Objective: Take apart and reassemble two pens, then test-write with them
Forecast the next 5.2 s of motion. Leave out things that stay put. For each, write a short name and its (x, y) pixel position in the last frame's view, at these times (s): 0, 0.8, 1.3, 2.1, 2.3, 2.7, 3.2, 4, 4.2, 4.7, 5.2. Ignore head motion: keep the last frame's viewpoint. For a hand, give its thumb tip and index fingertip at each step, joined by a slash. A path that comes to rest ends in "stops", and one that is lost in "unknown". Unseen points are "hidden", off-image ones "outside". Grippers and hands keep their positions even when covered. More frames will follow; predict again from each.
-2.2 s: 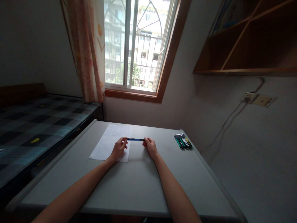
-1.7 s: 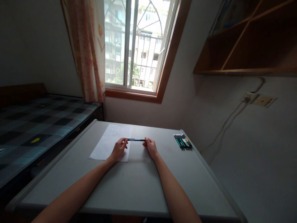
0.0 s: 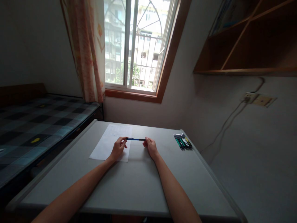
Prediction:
left hand: (127, 141)/(128, 138) (127, 141)/(129, 144) (127, 141)/(128, 145) (127, 141)/(127, 140) (127, 141)/(127, 140) (127, 141)/(128, 140) (128, 142)/(127, 140) (128, 141)/(126, 146) (128, 141)/(126, 147) (128, 142)/(128, 140) (128, 142)/(128, 141)

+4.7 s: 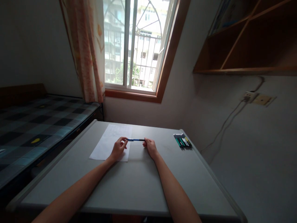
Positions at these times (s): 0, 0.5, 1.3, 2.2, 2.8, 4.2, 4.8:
left hand: (128, 141)/(128, 140) (128, 142)/(128, 141) (129, 142)/(128, 145) (130, 143)/(129, 141) (130, 143)/(128, 144) (130, 144)/(129, 140) (129, 143)/(129, 147)

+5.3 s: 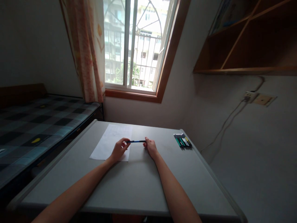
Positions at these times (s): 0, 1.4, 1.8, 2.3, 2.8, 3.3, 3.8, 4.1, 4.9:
right hand: (146, 136)/(145, 146) (146, 137)/(145, 146) (146, 137)/(145, 146) (146, 137)/(145, 146) (146, 137)/(145, 146) (146, 137)/(145, 146) (146, 137)/(145, 146) (145, 137)/(144, 145) (143, 139)/(141, 139)

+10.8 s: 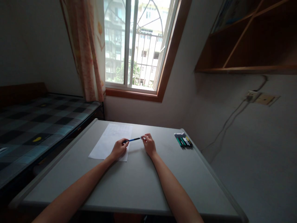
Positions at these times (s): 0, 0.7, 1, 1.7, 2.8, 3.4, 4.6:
right hand: (143, 139)/(141, 138) (143, 139)/(141, 138) (143, 138)/(141, 138) (144, 138)/(142, 137) (147, 135)/(146, 137) (147, 135)/(146, 140) (149, 136)/(149, 135)

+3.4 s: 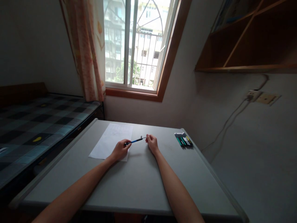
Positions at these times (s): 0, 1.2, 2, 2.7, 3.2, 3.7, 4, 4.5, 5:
thin pen ink refill: hidden hidden hidden hidden hidden hidden (142, 136) (147, 136) (150, 134)
right hand: (148, 135)/(147, 140) (149, 136)/(149, 135) (145, 139)/(144, 139) (146, 140)/(145, 141) (142, 142)/(142, 138) (147, 138)/(145, 135) (144, 139)/(142, 136) (150, 137)/(148, 135) (155, 137)/(153, 137)

